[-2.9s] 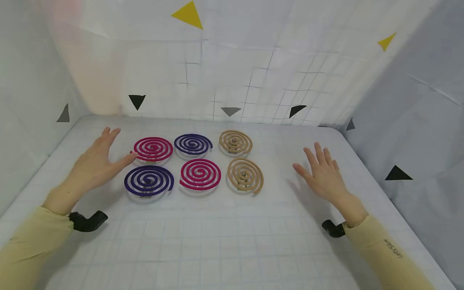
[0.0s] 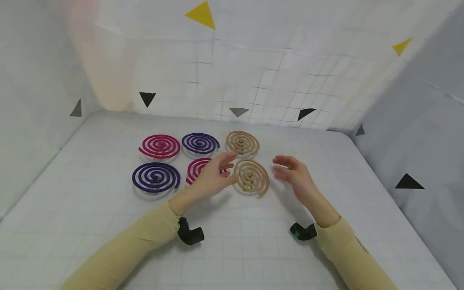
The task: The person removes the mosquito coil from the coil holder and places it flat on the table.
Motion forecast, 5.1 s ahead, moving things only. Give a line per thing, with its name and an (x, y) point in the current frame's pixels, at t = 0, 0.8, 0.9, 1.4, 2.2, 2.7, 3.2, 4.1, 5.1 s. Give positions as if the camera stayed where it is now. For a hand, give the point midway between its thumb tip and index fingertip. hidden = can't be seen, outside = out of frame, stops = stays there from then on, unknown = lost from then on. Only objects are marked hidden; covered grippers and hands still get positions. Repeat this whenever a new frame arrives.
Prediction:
left hand: (242, 166) (244, 170) stops
right hand: (280, 162) (275, 169) (275, 169) (274, 172) (273, 174) (273, 173) stops

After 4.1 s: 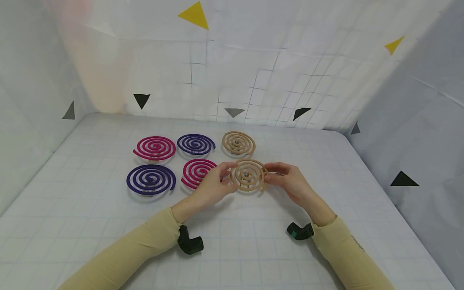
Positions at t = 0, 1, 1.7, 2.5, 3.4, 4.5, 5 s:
tan mosquito coil: (248, 174) (250, 173) (259, 162) (266, 144) (280, 133) (287, 140) (285, 138)
left hand: (243, 176) (242, 173) (249, 161) (261, 145) (274, 134) (279, 141) (278, 137)
right hand: (269, 172) (270, 170) (279, 159) (288, 145) (305, 133) (311, 138) (309, 136)

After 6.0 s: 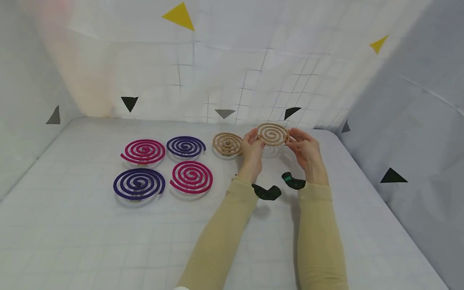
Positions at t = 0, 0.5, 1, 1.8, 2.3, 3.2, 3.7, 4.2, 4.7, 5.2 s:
right hand: (295, 135) (293, 139) (292, 142) (292, 142) (294, 141) (295, 141) (294, 142) (290, 142) stops

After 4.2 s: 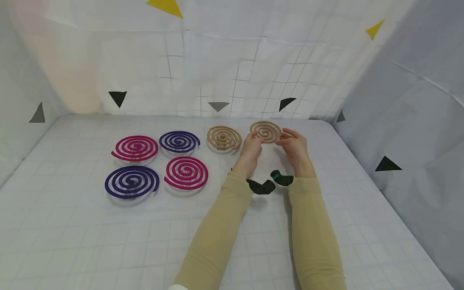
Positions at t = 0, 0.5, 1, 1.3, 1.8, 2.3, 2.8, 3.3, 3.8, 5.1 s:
left hand: (265, 135) (266, 135) (267, 135) (275, 132) (254, 133) (227, 131) (214, 130) (211, 128) (209, 128) (214, 134)
right hand: (286, 135) (283, 135) (284, 135) (285, 128) (279, 124) (271, 125) (262, 126) (255, 128) (251, 132) (247, 139)

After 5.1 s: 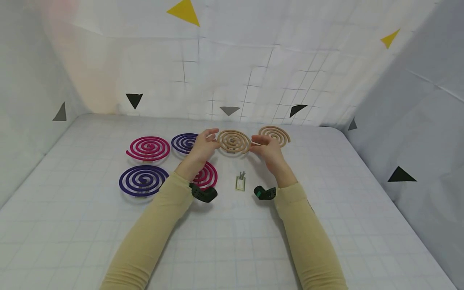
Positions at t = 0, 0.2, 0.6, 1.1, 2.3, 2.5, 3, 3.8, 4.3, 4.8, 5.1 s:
tan mosquito coil: (233, 142) (233, 142) (234, 141) (233, 141) (234, 137) (233, 138) (234, 138) (240, 138) (244, 139) (249, 142) (253, 142)
right hand: (257, 143) (256, 143) (255, 143) (254, 143) (254, 140) (254, 140) (256, 139) (262, 138) (269, 137) (273, 140) (277, 141)

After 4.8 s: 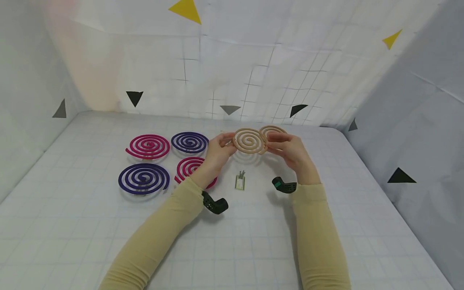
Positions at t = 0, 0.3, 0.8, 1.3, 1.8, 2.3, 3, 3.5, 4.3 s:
tan mosquito coil: (249, 141) (254, 142) (262, 144) (271, 143) (279, 146) (281, 151) (282, 157) (283, 159) (283, 161)
left hand: (240, 141) (244, 143) (253, 143) (264, 142) (274, 143) (273, 151) (274, 156) stops
right hand: (273, 139) (277, 140) (283, 143) (293, 143) (302, 145) (303, 150) (306, 152) stops

